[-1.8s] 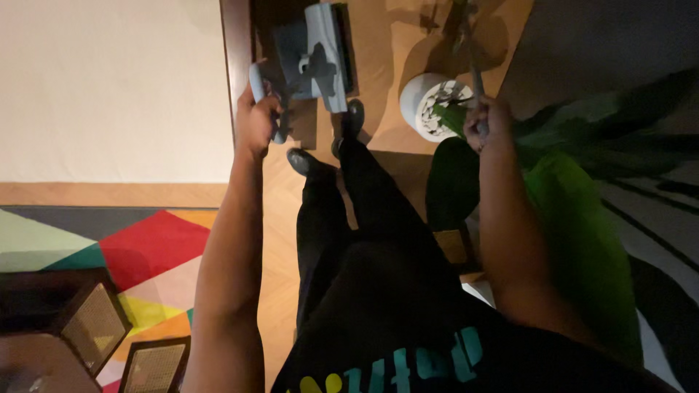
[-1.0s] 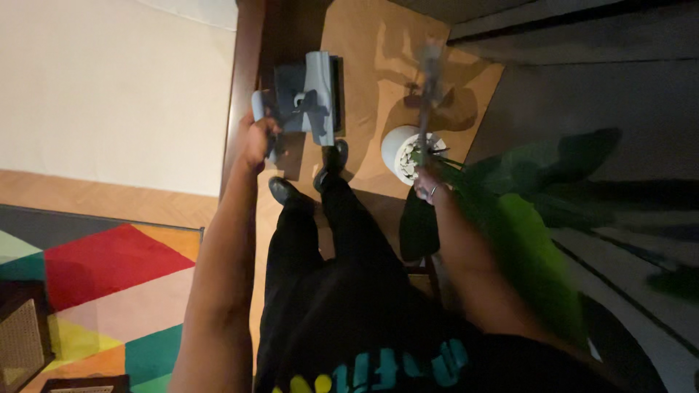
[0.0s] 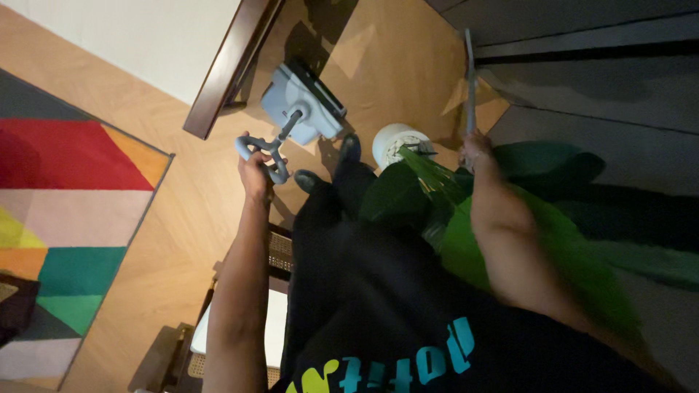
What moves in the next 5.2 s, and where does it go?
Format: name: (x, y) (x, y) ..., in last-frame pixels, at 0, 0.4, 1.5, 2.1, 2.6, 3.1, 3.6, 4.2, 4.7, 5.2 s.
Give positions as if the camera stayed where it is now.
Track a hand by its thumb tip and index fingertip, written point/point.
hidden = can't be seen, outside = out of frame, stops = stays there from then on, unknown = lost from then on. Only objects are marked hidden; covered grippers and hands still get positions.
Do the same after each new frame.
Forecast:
gray long-handled dustpan: (301, 106) (299, 114) (255, 146) (249, 155) (239, 169) (258, 152) (266, 99) (237, 121) (242, 173) (235, 201)
gray broom: (471, 93) (388, 112) (356, 54) (344, 53) (312, 101) (380, 75) (402, 58) (322, 171) (299, 189) (323, 224)
left hand: (265, 157)/(248, 132) (268, 159)/(253, 135) (237, 211)/(217, 196) (236, 224)/(215, 208) (228, 238)/(209, 224) (235, 221)/(213, 196) (232, 126)/(226, 105) (209, 155)/(208, 116) (195, 178)/(205, 156) (169, 211)/(180, 183)
right hand: (461, 125)/(458, 131) (421, 146)/(419, 130) (400, 84)/(387, 75) (415, 71)/(408, 60) (360, 115)/(360, 115) (445, 93)/(437, 79) (402, 113)/(404, 94) (341, 228)/(343, 230) (282, 231)/(292, 219) (305, 262)/(316, 249)

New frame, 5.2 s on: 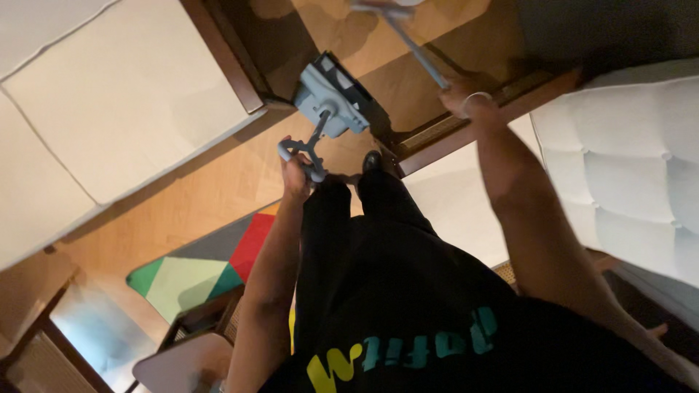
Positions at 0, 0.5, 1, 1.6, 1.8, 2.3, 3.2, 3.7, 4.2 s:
gray long-handled dustpan: (330, 103) (335, 135) (319, 154) (288, 179) (275, 186) (281, 191) (299, 209) (351, 217) (365, 222)
gray broom: (413, 47) (395, 116) (379, 83) (352, 166) (372, 155) (348, 207) (358, 267) (406, 276) (376, 273)
left hand: (303, 156)/(291, 136) (313, 179)/(297, 164) (281, 219)/(262, 198) (254, 221)/(241, 198) (243, 217)/(235, 192) (233, 221)/(225, 193) (241, 210)/(249, 177) (285, 203)/(298, 175) (303, 207)/(313, 180)
right hand: (439, 93)/(437, 78) (438, 131)/(432, 120) (397, 122)/(392, 102) (399, 195)/(397, 195) (384, 203)/(384, 194) (385, 240)/(383, 227) (345, 325)/(354, 314) (375, 286)/(373, 291) (341, 310)/(328, 317)

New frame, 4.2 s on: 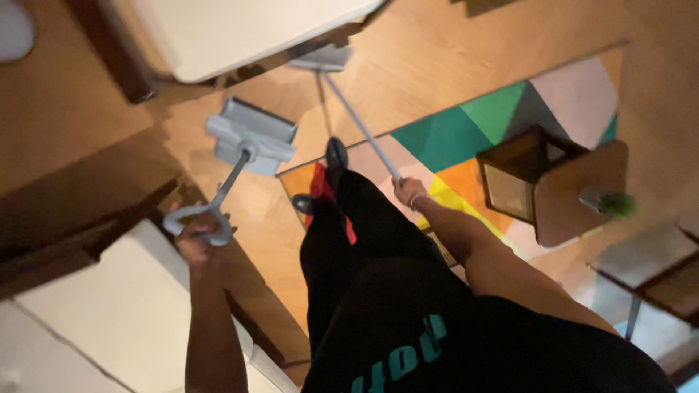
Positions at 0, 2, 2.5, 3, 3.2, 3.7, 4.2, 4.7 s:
gray long-handled dustpan: (251, 140) hidden hidden (263, 157) (255, 157) (244, 159) (231, 147) (221, 146)
gray broom: (356, 120) (334, 179) (382, 128) (379, 97) (375, 103) (335, 114) (339, 101) (319, 100)
right hand: (391, 175)/(399, 190) (357, 222)/(360, 225) (372, 172)/(380, 157) (360, 140)/(370, 120) (353, 143)/(367, 119) (318, 155)/(335, 129) (344, 154)/(350, 137) (334, 145)/(334, 136)

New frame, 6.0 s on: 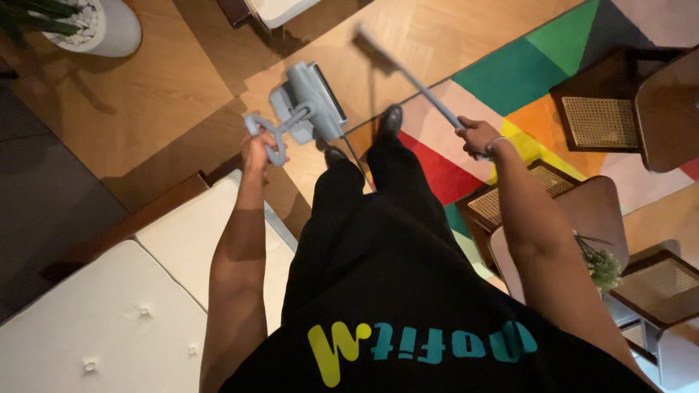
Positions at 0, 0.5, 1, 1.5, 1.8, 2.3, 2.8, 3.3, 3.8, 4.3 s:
gray long-handled dustpan: (308, 106) (323, 104) (389, 75) (429, 69) (452, 60) (441, 50) (458, 29) (497, 2) (485, 13) (479, 20)
gray broom: (419, 87) (393, 133) (502, 62) (476, 80) (553, 32) (486, 71) outside (539, 24) (602, 8) (534, 63)
left hand: (270, 142)/(260, 116) (285, 131)/(275, 103) (345, 107)/(329, 83) (377, 81)/(369, 67) (398, 68)/(382, 38) (395, 68)/(381, 43) (415, 61)/(395, 38) (461, 43)/(434, 23) (446, 49)/(426, 23) (456, 45)/(445, 18)
right hand: (458, 131)/(458, 120) (435, 160)/(427, 151) (499, 105)/(497, 102) (510, 113)/(496, 104) (540, 80)/(542, 67) (524, 107)/(509, 99) (574, 44)/(576, 36) (573, 53)/(555, 45) (606, 56)/(605, 46) (573, 85)/(555, 82)

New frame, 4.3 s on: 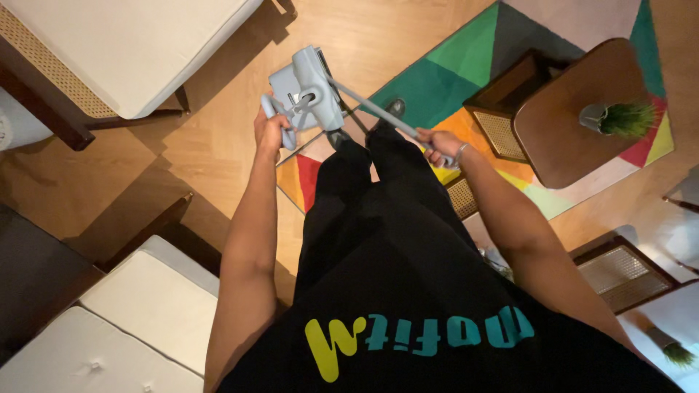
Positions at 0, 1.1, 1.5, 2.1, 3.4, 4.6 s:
gray long-handled dustpan: (308, 92) (299, 63) (309, 41) (335, 1) outside outside
gray broom: (386, 115) outside outside outside outside outside
left hand: (284, 122)/(275, 93) (267, 126)/(251, 119) (306, 110)/(281, 109) (345, 72)/(321, 75) outside outside
right hand: (421, 136)/(413, 128) outside outside outside outside outside

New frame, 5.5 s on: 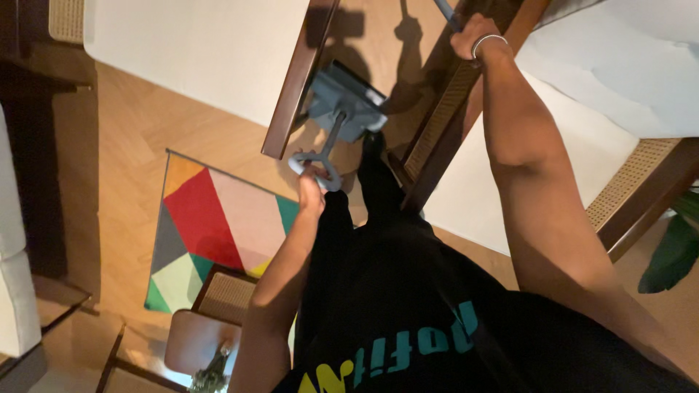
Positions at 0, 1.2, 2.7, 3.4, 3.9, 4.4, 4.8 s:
gray long-handled dustpan: (345, 105) (343, 113) (324, 180) (293, 204) (288, 216) (303, 226) (324, 228)
gray broom: (446, 11) (436, 52) (405, 125) (367, 204) (342, 237) (423, 302) (434, 290)
left hand: (317, 170)/(310, 150) (328, 176)/(310, 161) (280, 235)/(264, 213) (261, 231)/(252, 206) (239, 236)/(237, 213) (250, 243)/(251, 210) (268, 244)/(267, 210)
right hand: (460, 37)/(472, 35) (477, 99)/(468, 73) (438, 166)/(433, 142) (397, 252)/(396, 232) (366, 287)/(369, 275) (414, 334)/(410, 342) (438, 301)/(438, 305)

